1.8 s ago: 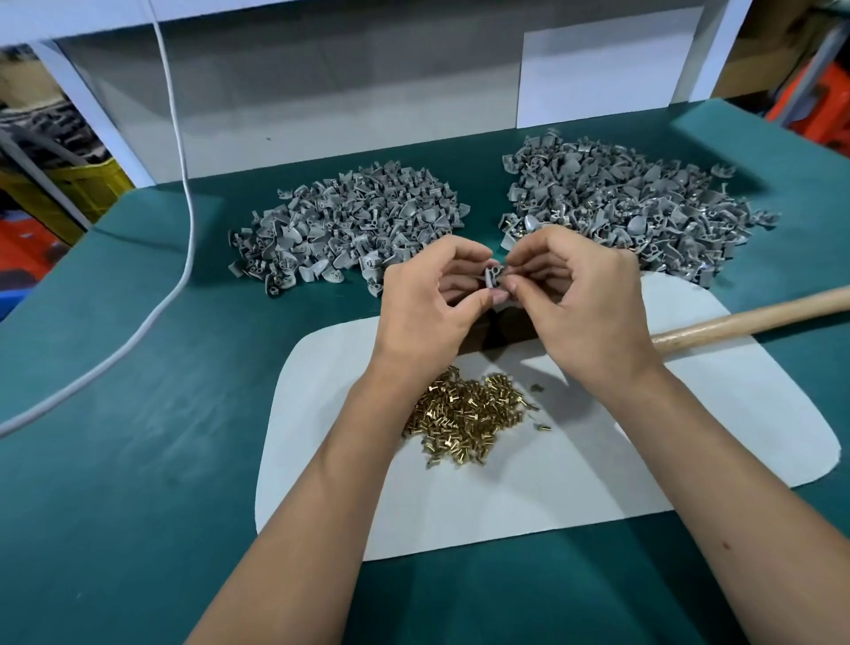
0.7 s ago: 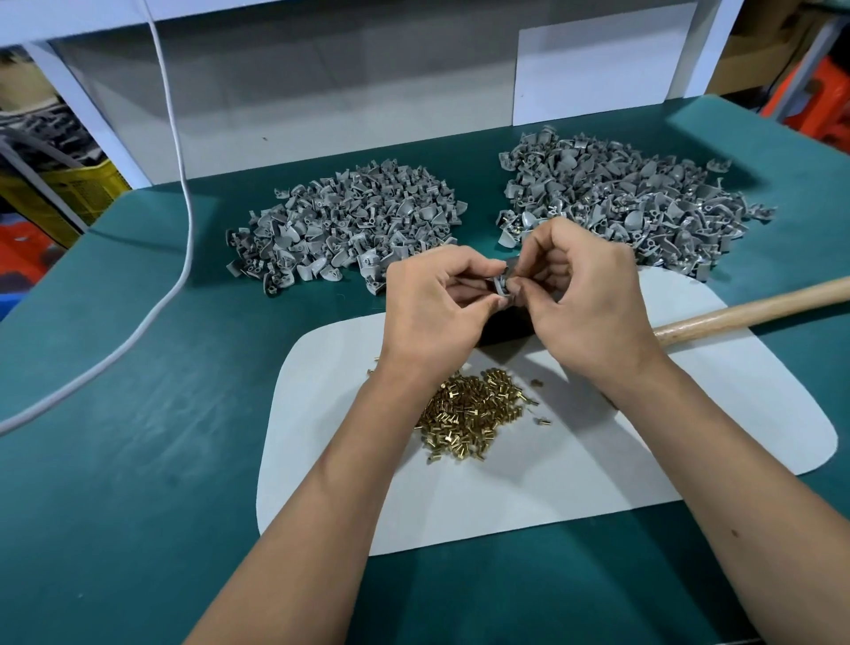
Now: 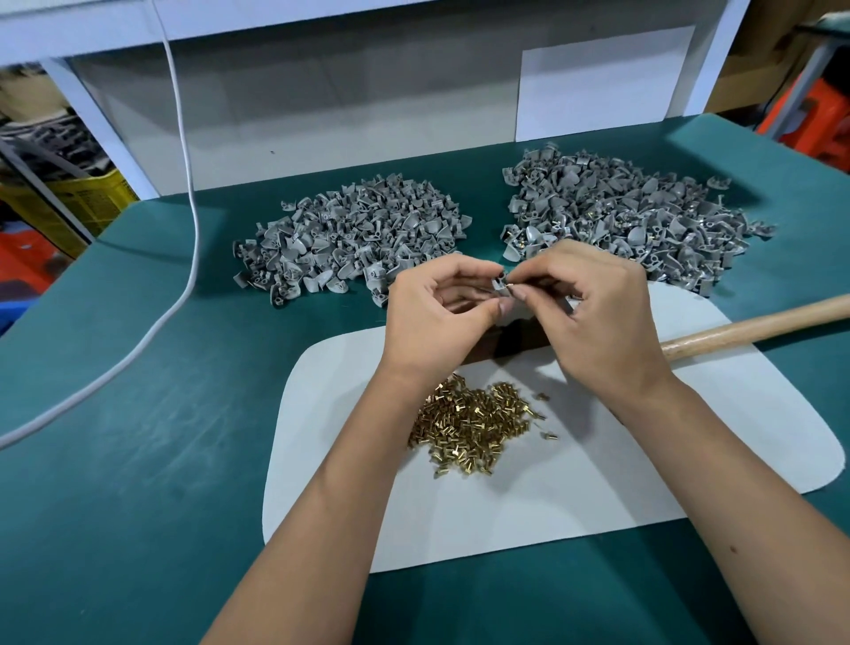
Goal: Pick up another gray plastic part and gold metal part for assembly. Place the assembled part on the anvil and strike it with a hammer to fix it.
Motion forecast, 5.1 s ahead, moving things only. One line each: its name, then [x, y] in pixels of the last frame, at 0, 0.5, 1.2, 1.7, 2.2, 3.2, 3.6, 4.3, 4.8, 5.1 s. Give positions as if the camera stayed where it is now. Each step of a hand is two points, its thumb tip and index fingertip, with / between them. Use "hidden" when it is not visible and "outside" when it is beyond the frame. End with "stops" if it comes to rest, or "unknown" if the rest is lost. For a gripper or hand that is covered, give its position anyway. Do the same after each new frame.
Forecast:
hammer with wooden handle: [693, 346] [693, 346] [693, 346] [693, 346] [685, 314] [687, 323] [680, 310] [683, 275] [678, 315] [662, 282]
small gray plastic part: [501, 285] [510, 277] [512, 283] [491, 266] [505, 305] stops
small gold rivet: [507, 285] [517, 280] hidden hidden [503, 301] hidden hidden [500, 302] stops
left hand: [510, 309]/[499, 277] [515, 306]/[504, 275] [515, 307]/[516, 282] [491, 283]/[485, 265] [494, 312]/[493, 294] [492, 310]/[492, 306] [492, 309]/[490, 304] [491, 309]/[490, 304] [492, 310]/[490, 306] [493, 317]/[491, 310]
right hand: [518, 284]/[514, 277] [530, 273]/[526, 271] [532, 280]/[527, 280] [611, 342]/[615, 338] [620, 334]/[615, 324] [529, 259]/[552, 284] [524, 264]/[543, 282] [535, 229]/[555, 249] [511, 265]/[531, 279] [577, 301]/[589, 304]

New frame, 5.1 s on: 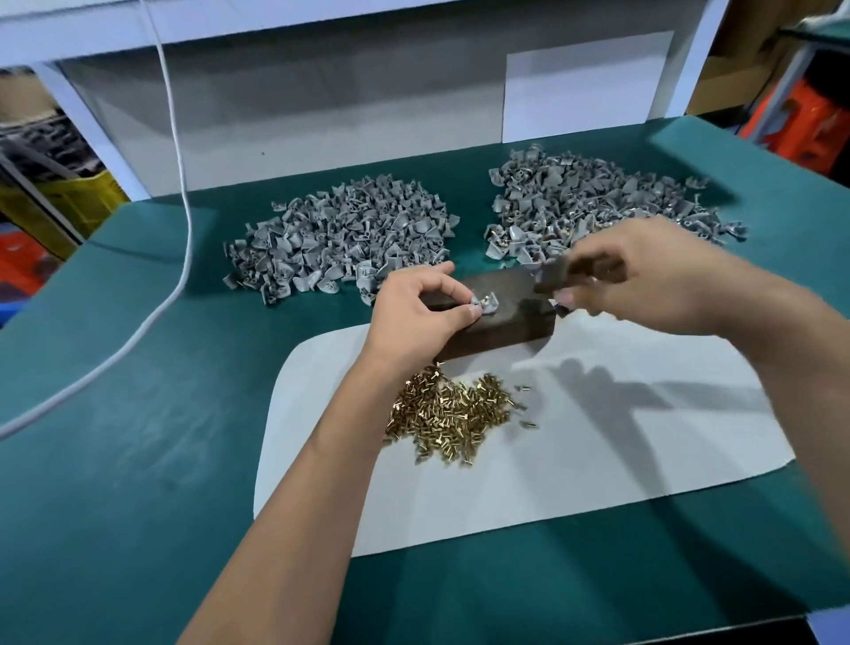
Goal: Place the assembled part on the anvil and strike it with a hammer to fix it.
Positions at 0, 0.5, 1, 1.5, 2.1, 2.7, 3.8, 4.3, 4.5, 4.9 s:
hammer with wooden handle: [624, 277] [681, 350] [681, 350] [681, 350] [681, 350] [681, 350] [643, 305] [633, 285] [693, 321] [676, 345]
small gray plastic part: [487, 305] [488, 308] [493, 286] [503, 286] [501, 288] [486, 296] [485, 303] [484, 301] [489, 303] [496, 300]
small gold rivet: [485, 302] [487, 304] [492, 286] hidden hidden hidden hidden [482, 298] [488, 302] [495, 298]
left hand: [475, 312]/[474, 305] [476, 311]/[482, 304] [478, 290]/[478, 283] [495, 291]/[491, 283] [483, 287]/[488, 289] [476, 296]/[476, 293] [473, 306]/[473, 301] [475, 306]/[477, 297] [477, 301]/[483, 299] [479, 298]/[487, 298]
right hand: [554, 296]/[564, 299] [576, 310]/[567, 306] [487, 301]/[491, 270] [493, 298]/[499, 274] [496, 304]/[498, 280] [573, 320]/[586, 307] [515, 264]/[542, 286] [551, 301]/[568, 304] [606, 374]/[605, 359] [491, 314]/[489, 288]

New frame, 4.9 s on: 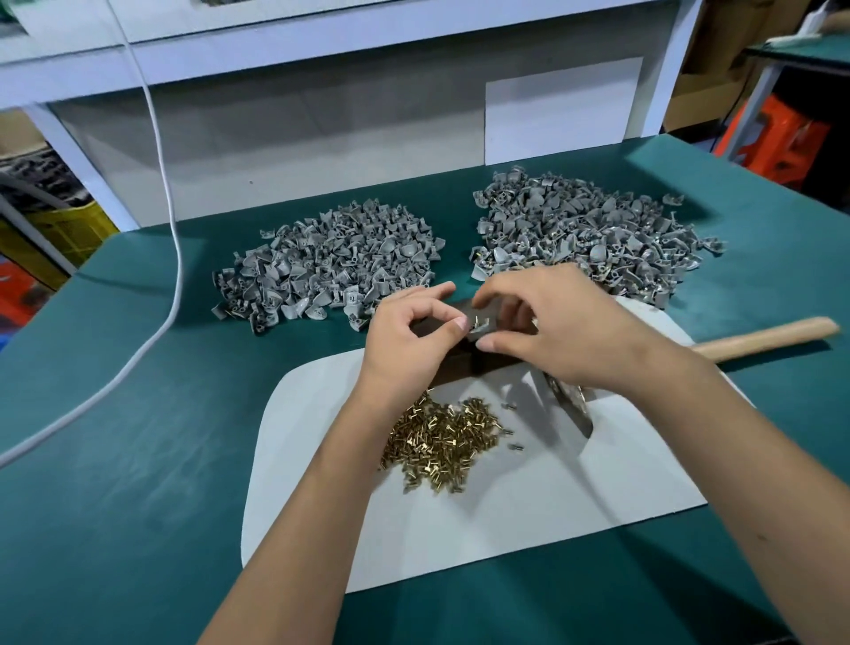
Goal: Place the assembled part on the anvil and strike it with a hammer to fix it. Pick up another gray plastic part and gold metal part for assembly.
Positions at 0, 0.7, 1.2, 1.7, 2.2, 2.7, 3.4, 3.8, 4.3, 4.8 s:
small gray plastic part: hidden [347, 326] [353, 335] [352, 309] [424, 292] [459, 311] [469, 315] [469, 318] [468, 320] [471, 311]
small gold rivet: hidden hidden hidden hidden [508, 289] [471, 313] [477, 320] [476, 321] [477, 325] hidden
left hand: [463, 323]/[471, 323] [353, 333]/[357, 323] [352, 351]/[354, 326] [361, 323]/[349, 299] [430, 303]/[421, 285] [476, 333]/[460, 297] [484, 338]/[468, 300] [487, 337]/[465, 306] [491, 341]/[465, 307] [475, 324]/[459, 311]
right hand: [475, 339]/[472, 313] [385, 375]/[381, 373] [361, 389]/[344, 398] [376, 395]/[352, 404] [511, 291]/[494, 273] [481, 312]/[471, 284] [481, 321]/[482, 295] [480, 322]/[485, 309] [488, 323]/[498, 304] [480, 313]/[483, 305]

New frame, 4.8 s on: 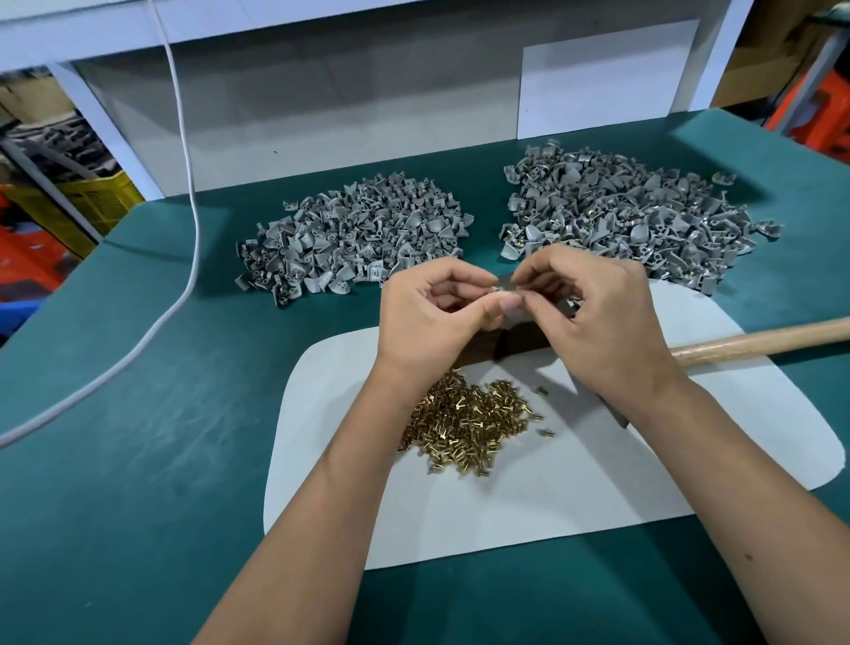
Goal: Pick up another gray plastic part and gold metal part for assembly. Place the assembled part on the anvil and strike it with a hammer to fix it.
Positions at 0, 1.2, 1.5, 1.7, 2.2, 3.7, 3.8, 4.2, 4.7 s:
hammer with wooden handle: [704, 354] [704, 354] [704, 354] [704, 354] [704, 354] [704, 354] [704, 354] [704, 354] [665, 315]
small gray plastic part: [506, 289] [512, 290] [512, 288] [514, 289] [508, 289] [504, 289] [506, 289] [510, 309] [510, 308]
small gold rivet: hidden hidden hidden hidden [514, 287] [511, 293] [513, 294] [507, 304] [509, 302]
left hand: [510, 302]/[493, 288] [511, 313]/[509, 288] [514, 311]/[511, 290] [514, 310]/[513, 292] [507, 311]/[504, 289] [498, 307]/[502, 288] [499, 307]/[503, 285] [495, 309]/[495, 307] [495, 312]/[495, 310]
right hand: [516, 291]/[519, 282] [527, 284]/[522, 285] [528, 281]/[523, 286] [530, 283]/[523, 286] [534, 277]/[515, 279] [523, 294]/[521, 294] [524, 296]/[522, 294] [604, 324]/[613, 322] [622, 321]/[618, 319]

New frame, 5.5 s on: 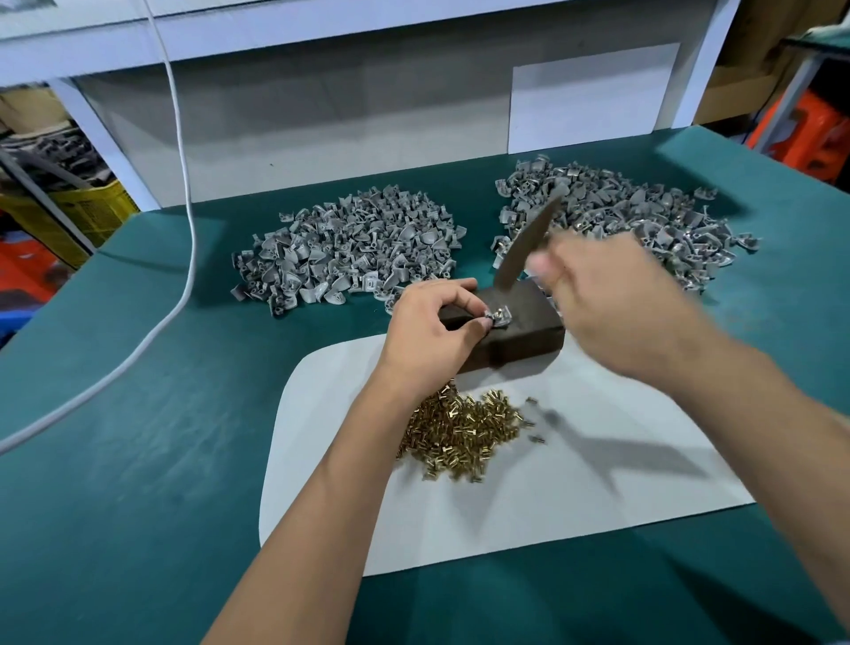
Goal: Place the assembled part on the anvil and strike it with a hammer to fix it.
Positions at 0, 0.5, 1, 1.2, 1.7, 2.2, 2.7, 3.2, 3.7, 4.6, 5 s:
hammer with wooden handle: [624, 295] [651, 293] [644, 330] [629, 273] [662, 318] [698, 342] [713, 363] stops
small gray plastic part: [501, 318] [501, 316] [497, 318] [500, 315] [497, 316] [492, 313] [506, 293] [516, 292] [517, 299] hidden hidden
small gold rivet: [498, 314] [498, 313] [498, 313] [497, 312] [495, 313] [491, 309] [503, 294] [515, 292] hidden hidden hidden
left hand: [484, 324]/[488, 318] [484, 324]/[488, 317] [484, 324]/[486, 317] [484, 322]/[486, 316] [482, 324]/[486, 318] [479, 313]/[487, 319] [488, 307]/[488, 295] [502, 304]/[499, 287] [496, 299]/[496, 296] [386, 296]/[394, 273] [396, 316]/[403, 301]
right hand: [527, 256]/[549, 285] [528, 246]/[553, 270] [516, 277]/[539, 301] [523, 242]/[546, 271] [523, 276]/[560, 303] [606, 385]/[612, 363] [509, 308]/[510, 282] [524, 301]/[522, 275] [523, 312]/[516, 291] [543, 301]/[543, 284] [521, 403]/[520, 403]

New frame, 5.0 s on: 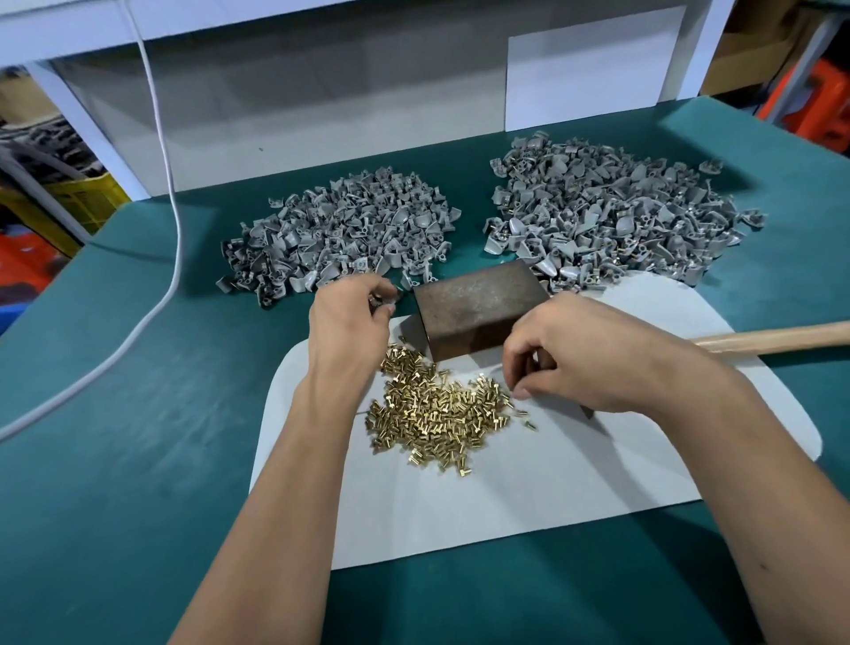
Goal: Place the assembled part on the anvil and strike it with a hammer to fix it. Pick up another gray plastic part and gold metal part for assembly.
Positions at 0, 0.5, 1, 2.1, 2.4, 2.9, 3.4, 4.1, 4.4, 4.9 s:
small gray plastic part: [389, 299] [396, 297] [395, 303] [429, 269] [426, 261] [438, 254] [478, 278] [488, 282] [490, 287] [487, 276]
small gold rivet: hidden hidden hidden [527, 268] [541, 273] [539, 275] [489, 280] [498, 282] [498, 290] [498, 281]
left hand: [386, 303]/[393, 287] [398, 308]/[390, 293] [389, 303]/[392, 302] [438, 286]/[417, 282] [435, 274]/[411, 252] [446, 273]/[440, 244] [488, 306]/[477, 269] [498, 311]/[480, 284] [495, 316]/[485, 287] [498, 303]/[483, 273]
right hand: [511, 390]/[510, 391] [525, 381]/[524, 383] [487, 379]/[486, 383] [538, 268]/[525, 257] [550, 274]/[538, 271] [551, 275]/[539, 273] [502, 281]/[498, 276] [510, 282]/[508, 280] [512, 289]/[508, 287] [516, 277]/[504, 271]

